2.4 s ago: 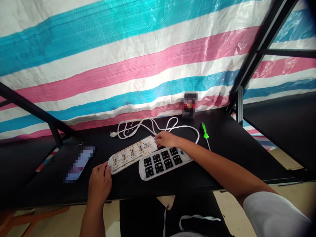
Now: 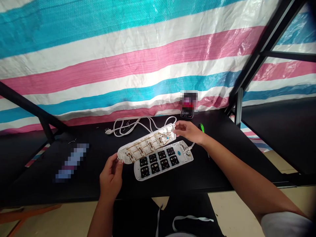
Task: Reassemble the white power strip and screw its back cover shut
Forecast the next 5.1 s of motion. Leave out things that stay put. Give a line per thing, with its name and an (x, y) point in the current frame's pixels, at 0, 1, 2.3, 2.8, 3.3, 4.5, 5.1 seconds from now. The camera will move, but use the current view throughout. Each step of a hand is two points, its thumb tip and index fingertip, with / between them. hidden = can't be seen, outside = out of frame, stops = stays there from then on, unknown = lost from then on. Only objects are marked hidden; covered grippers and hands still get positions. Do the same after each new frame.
white power strip back cover: (147, 144) (155, 151) (160, 159) (160, 160) (159, 161) (153, 147) (153, 148)
left hand: (123, 160)/(120, 153) (127, 165)/(128, 159) (132, 181)/(133, 169) (145, 175)/(137, 155) (145, 176)/(137, 156) (139, 152)/(139, 150) (138, 155)/(141, 152)
right hand: (172, 133)/(174, 130) (177, 137)/(177, 135) (193, 146)/(185, 143) (191, 165)/(174, 144) (188, 163)/(173, 144) (177, 139)/(175, 141) (176, 141)/(174, 141)

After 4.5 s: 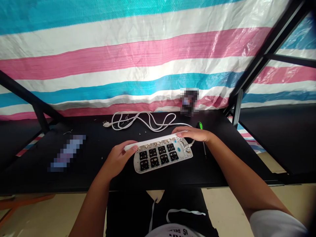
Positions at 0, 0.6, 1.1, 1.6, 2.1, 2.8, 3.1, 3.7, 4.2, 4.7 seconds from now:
white power strip back cover: (152, 142) (152, 143) (151, 142) (158, 145) (158, 153) (157, 153) (157, 152) (158, 153) stops
left hand: (137, 146)/(137, 144) (136, 148)/(139, 146) (136, 146)/(138, 145) (139, 157)/(140, 145) (141, 170)/(136, 146) (146, 167)/(139, 145) (146, 167)/(137, 144) stops
right hand: (176, 135)/(173, 138) (175, 137)/(173, 138) (176, 134)/(173, 136) (182, 145)/(174, 135) (185, 157)/(175, 137) (183, 159)/(174, 136) (185, 160)/(174, 133) (185, 159)/(174, 133) (182, 163)/(174, 134) (181, 163)/(172, 136)

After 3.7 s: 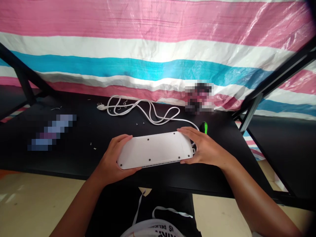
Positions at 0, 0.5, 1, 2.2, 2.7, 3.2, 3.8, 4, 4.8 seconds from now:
left hand: (138, 163)/(132, 137) (139, 164)/(134, 138) (140, 165)/(135, 139) (138, 167)/(123, 140) (138, 167)/(126, 138) (139, 165)/(128, 137) (141, 164)/(136, 139) stops
right hand: (183, 162)/(176, 130) (179, 166)/(175, 132) (178, 166)/(173, 133) (182, 165)/(183, 123) (182, 163)/(180, 126) (182, 163)/(180, 127) (181, 162)/(175, 130) (181, 162)/(174, 132) (180, 164)/(172, 136)

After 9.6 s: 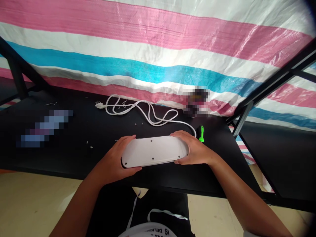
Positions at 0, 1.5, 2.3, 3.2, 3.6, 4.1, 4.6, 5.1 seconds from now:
white power strip back cover: (155, 151) (156, 151) (154, 151) (157, 150) (157, 151) (153, 159) (149, 164) (148, 161)
power strip socket housing with cord: (156, 163) (157, 158) (155, 158) (157, 156) (157, 156) (153, 162) (149, 167) (148, 164)
green and black screwdriver: (201, 137) (201, 137) (201, 137) (208, 140) (205, 136) (179, 114) (162, 121) (184, 115)
small metal screw: hidden hidden hidden (117, 140) (117, 140) (117, 140) (117, 140) (162, 136)
left hand: (140, 165)/(136, 137) (137, 166)/(134, 139) (147, 164)/(145, 139) (161, 165)/(158, 138) (172, 165)/(171, 137) (167, 172)/(167, 142) (165, 179)/(164, 146) (163, 177)/(163, 145)
right hand: (177, 162)/(170, 136) (184, 161)/(178, 136) (168, 168)/(167, 136) (207, 125)/(206, 123) (206, 122)/(203, 121) (189, 104)/(190, 107) (169, 112)/(173, 113) (195, 100)/(195, 107)

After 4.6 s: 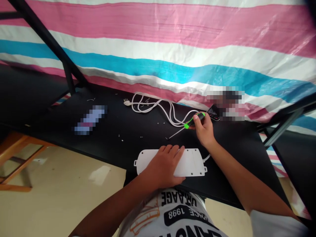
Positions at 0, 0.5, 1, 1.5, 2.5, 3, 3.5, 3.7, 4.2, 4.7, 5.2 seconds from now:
green and black screwdriver: (188, 125) (213, 123) (219, 133) (213, 133) (202, 127) (144, 123) (154, 120) (183, 120) (226, 156) (224, 161) (225, 164)
small metal screw: (167, 139) (185, 139) (192, 151) (188, 151) hidden hidden hidden hidden hidden hidden hidden
small metal screw: (141, 137) (141, 137) (141, 137) (141, 137) (141, 137) (141, 137) (142, 136) (161, 135) (195, 164) (193, 169) (195, 172)
left hand: (184, 179)/(185, 148) (182, 176)/(185, 147) (181, 174)/(185, 147) (182, 174)/(185, 146) (183, 177)/(190, 151) (183, 177)/(189, 151) (183, 177)/(187, 151) (183, 177)/(186, 150) (182, 174)/(191, 155) (182, 174)/(190, 168) (182, 174)/(191, 175)
right hand: (194, 115)/(197, 116) (227, 107)/(224, 113) (231, 119)/(226, 123) (225, 121)/(222, 124) (210, 118)/(212, 117) (150, 113)/(158, 107) (162, 108)/(171, 103) (194, 105)/(200, 102) (238, 149)/(239, 144) (236, 156)/(238, 150) (237, 159)/(240, 153)

